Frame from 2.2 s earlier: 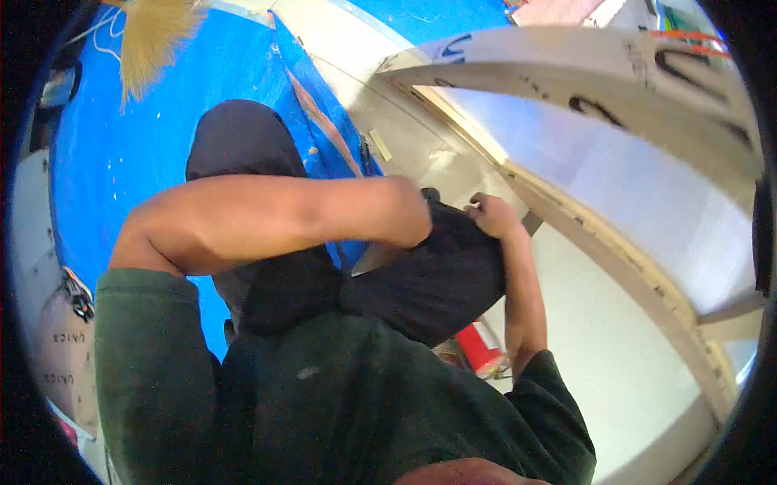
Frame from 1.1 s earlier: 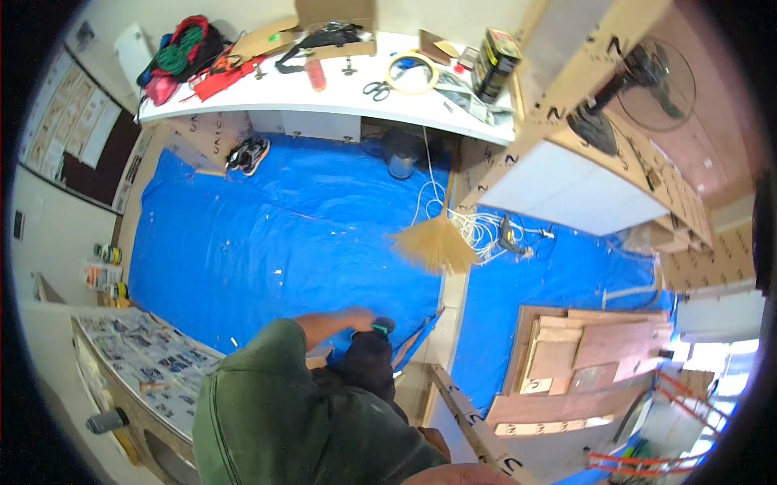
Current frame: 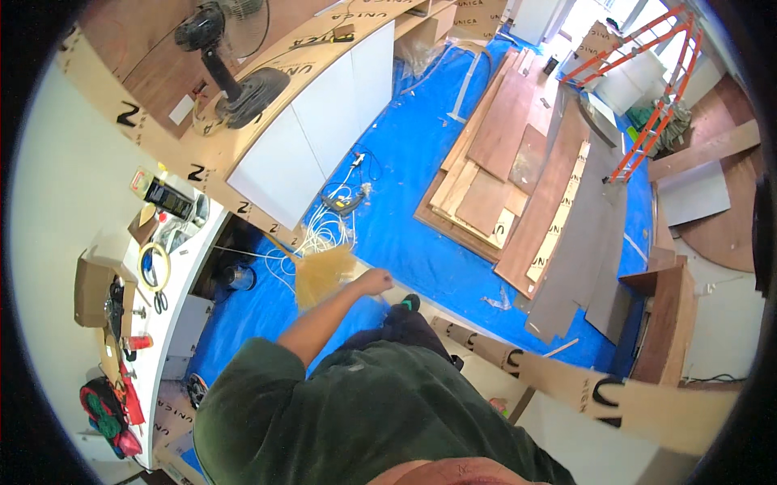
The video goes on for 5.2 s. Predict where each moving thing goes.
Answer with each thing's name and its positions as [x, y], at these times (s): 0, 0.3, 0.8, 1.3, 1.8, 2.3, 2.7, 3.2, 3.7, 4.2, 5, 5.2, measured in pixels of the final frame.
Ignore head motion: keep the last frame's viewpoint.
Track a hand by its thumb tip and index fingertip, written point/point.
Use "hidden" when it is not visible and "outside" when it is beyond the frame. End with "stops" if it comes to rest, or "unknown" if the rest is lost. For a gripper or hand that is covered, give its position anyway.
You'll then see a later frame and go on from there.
small wooden hand plane: [344, 30] [344, 30] [344, 30] [346, 36] [453, 31] [490, 173] [428, 313] [414, 359] [378, 409] outside outside [531, 483]
left hand: [393, 286]/[389, 284] [413, 231]/[411, 231] [343, 43]/[337, 36] [342, 40]/[340, 35] [439, 40]/[450, 15] [477, 169]/[496, 166] [445, 287]/[445, 324] [430, 341]/[424, 379] [389, 395]/[385, 432] outside outside/[509, 484] [516, 482]/[519, 472]
right hand: [465, 393]/[466, 394] [463, 358]/[462, 361] [436, 308]/[434, 314] [418, 287]/[413, 297] [475, 97]/[480, 100] [478, 190]/[497, 181] [431, 313]/[437, 316] [412, 364]/[416, 371] [368, 401]/[378, 404] outside outside/[530, 484] outside/[546, 476]

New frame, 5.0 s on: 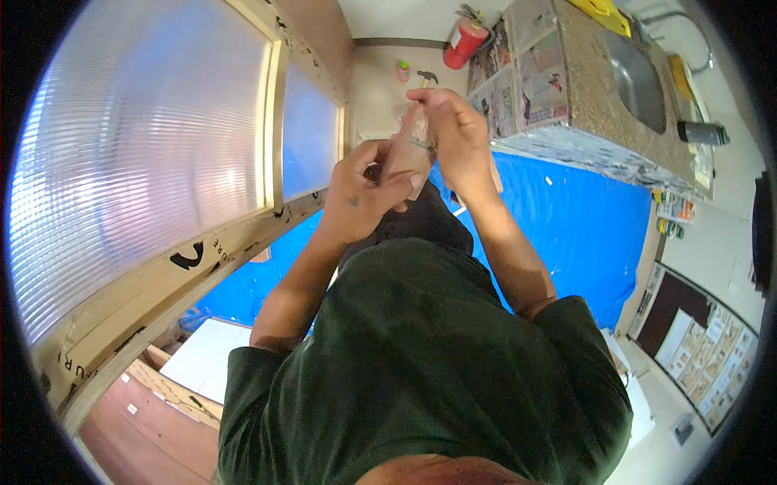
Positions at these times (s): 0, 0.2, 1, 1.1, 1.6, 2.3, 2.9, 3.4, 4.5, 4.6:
small wooden hand plane: [410, 145] [391, 115] [349, 71] [349, 76] [334, 129] [335, 177] [346, 157] [357, 186] [394, 186] [393, 182]
left hand: [419, 179]/[407, 152] [397, 145]/[389, 129] [365, 85]/[354, 85] [361, 89]/[353, 91] [347, 146]/[344, 141] [348, 182]/[347, 181] [360, 165]/[364, 160] [366, 189]/[370, 184] [403, 195]/[402, 184] [410, 187]/[410, 178]
right hand: [416, 106]/[409, 93] [391, 90]/[378, 76] [357, 52]/[360, 48] [371, 14]/[373, 16] [339, 100]/[328, 91] [327, 176]/[307, 155] [330, 157]/[324, 160] [342, 185]/[347, 189] [372, 194]/[370, 197] [369, 191]/[370, 194]

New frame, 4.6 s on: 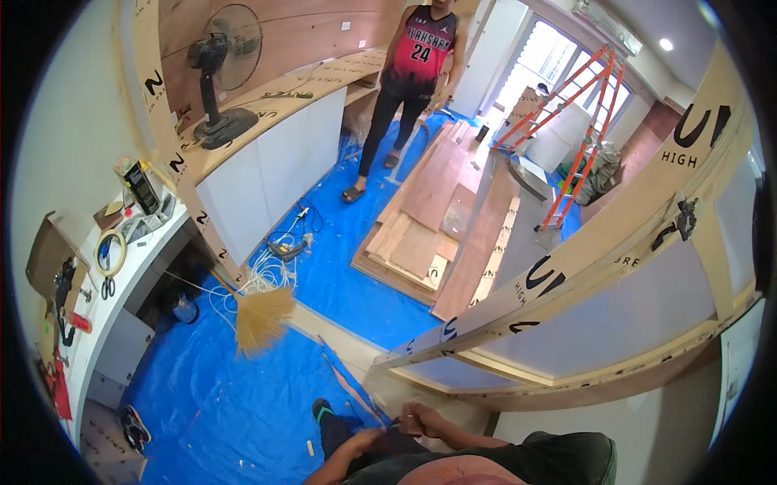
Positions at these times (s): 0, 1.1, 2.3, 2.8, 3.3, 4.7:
small wooden hand plane: [401, 429] [417, 423] [372, 376] [380, 385] [384, 404] [360, 383]
left hand: [388, 439]/[392, 439] [372, 446]/[355, 436] [369, 356]/[364, 359] [371, 367]/[370, 364] [383, 399]/[384, 394] [362, 371]/[360, 369]
right hand: [406, 411]/[400, 410] [408, 406]/[398, 413] [376, 358]/[361, 366] [386, 369]/[371, 370] [398, 388]/[377, 385] [375, 401]/[380, 400]

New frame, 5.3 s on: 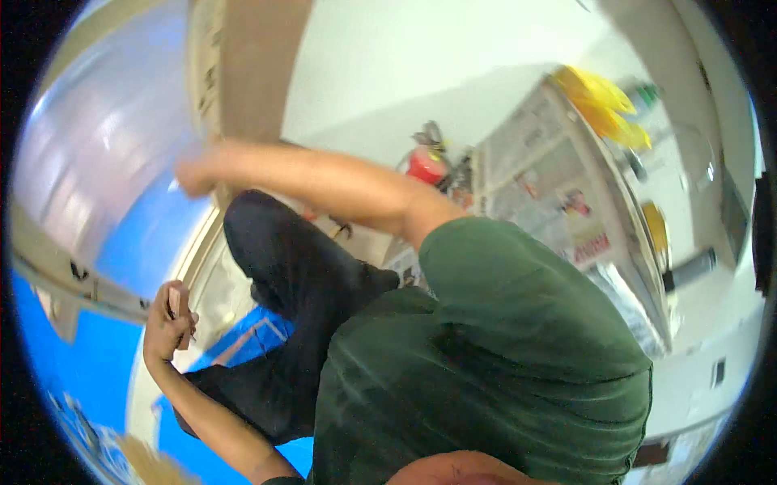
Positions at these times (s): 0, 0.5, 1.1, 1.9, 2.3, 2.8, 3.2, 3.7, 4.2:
small wooden hand plane: [178, 316] [188, 298] [187, 290] [141, 370] [144, 371] [139, 358] [146, 359] [142, 341] [124, 353]
slim metal utility knife: [175, 184] [569, 73] hidden hidden hidden hidden hidden hidden hidden
left hand: [189, 321]/[178, 292] [200, 313]/[190, 289] [200, 301]/[180, 267] [166, 364]/[108, 369] [169, 368]/[115, 378] [141, 353]/[115, 355] [121, 383]/[123, 361] [122, 376]/[124, 365] [119, 379]/[117, 344]
right hand: [194, 187]/[194, 184] [570, 80]/[578, 83] [528, 0]/[527, 4] [144, 374]/[121, 353] [139, 374]/[128, 364] [158, 367]/[115, 339] [162, 373]/[121, 340] [140, 352]/[120, 330] [131, 337]/[120, 334]

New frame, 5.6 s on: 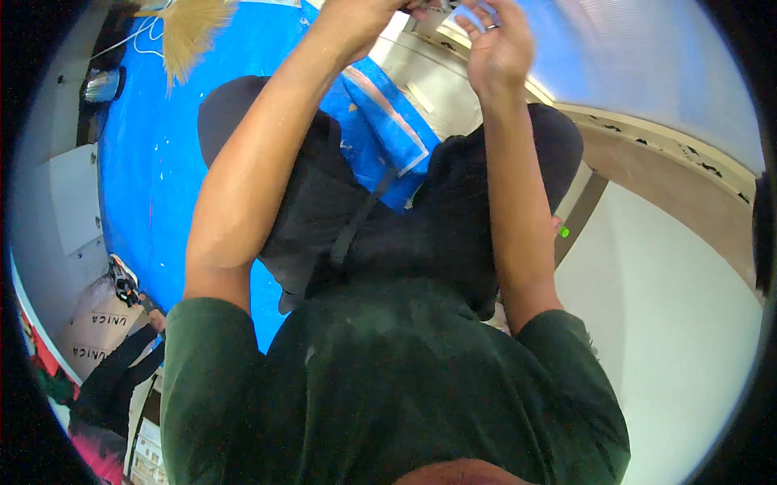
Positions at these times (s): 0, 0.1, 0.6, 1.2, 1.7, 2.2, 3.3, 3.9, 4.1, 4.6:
small wooden hand plane: [416, 6] [394, 2] outside outside outside outside [458, 5] [462, 3] [458, 6] [455, 1]
thin pale wood strip: hidden hidden hidden hidden outside outside outside outside outside [423, 6]
left hand: outside outside outside [394, 45]/outside [442, 40]/outside outside [402, 5]/outside outside [389, 6]/outside [387, 7]/outside
right hand: outside [439, 22]/[441, 20] [404, 89]/[413, 85] outside outside outside outside outside outside outside

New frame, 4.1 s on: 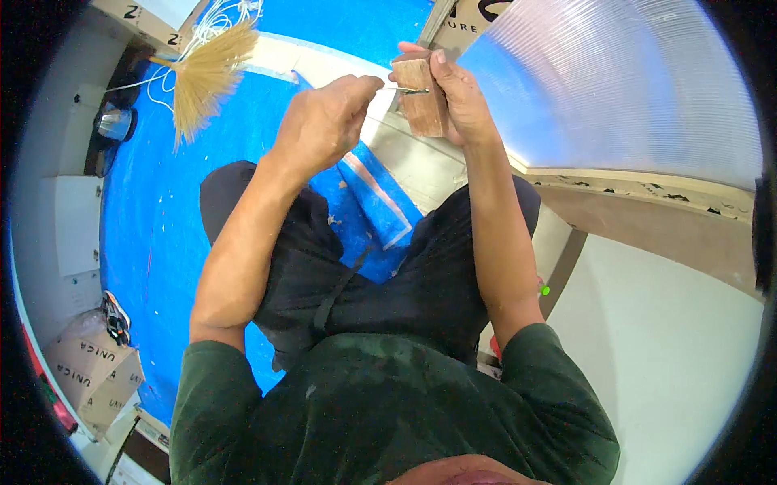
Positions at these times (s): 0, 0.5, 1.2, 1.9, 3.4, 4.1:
small wooden hand plane: [421, 96] [418, 92] [421, 91] [416, 88] [381, 50] [422, 58]
thin pale wood strip: [388, 89] [392, 99] [388, 81] [402, 92] [332, 72] [351, 75]
left hand: [364, 101]/[379, 83] [363, 102]/[379, 85] [362, 98]/[379, 79] [370, 107]/[391, 87] [357, 74]/[346, 71] [360, 59]/[377, 72]
right hand: [438, 52]/[400, 51] [435, 56]/[403, 47] [435, 57]/[406, 46] [411, 64]/[406, 46] [428, 50]/[418, 55] [464, 48]/[417, 26]

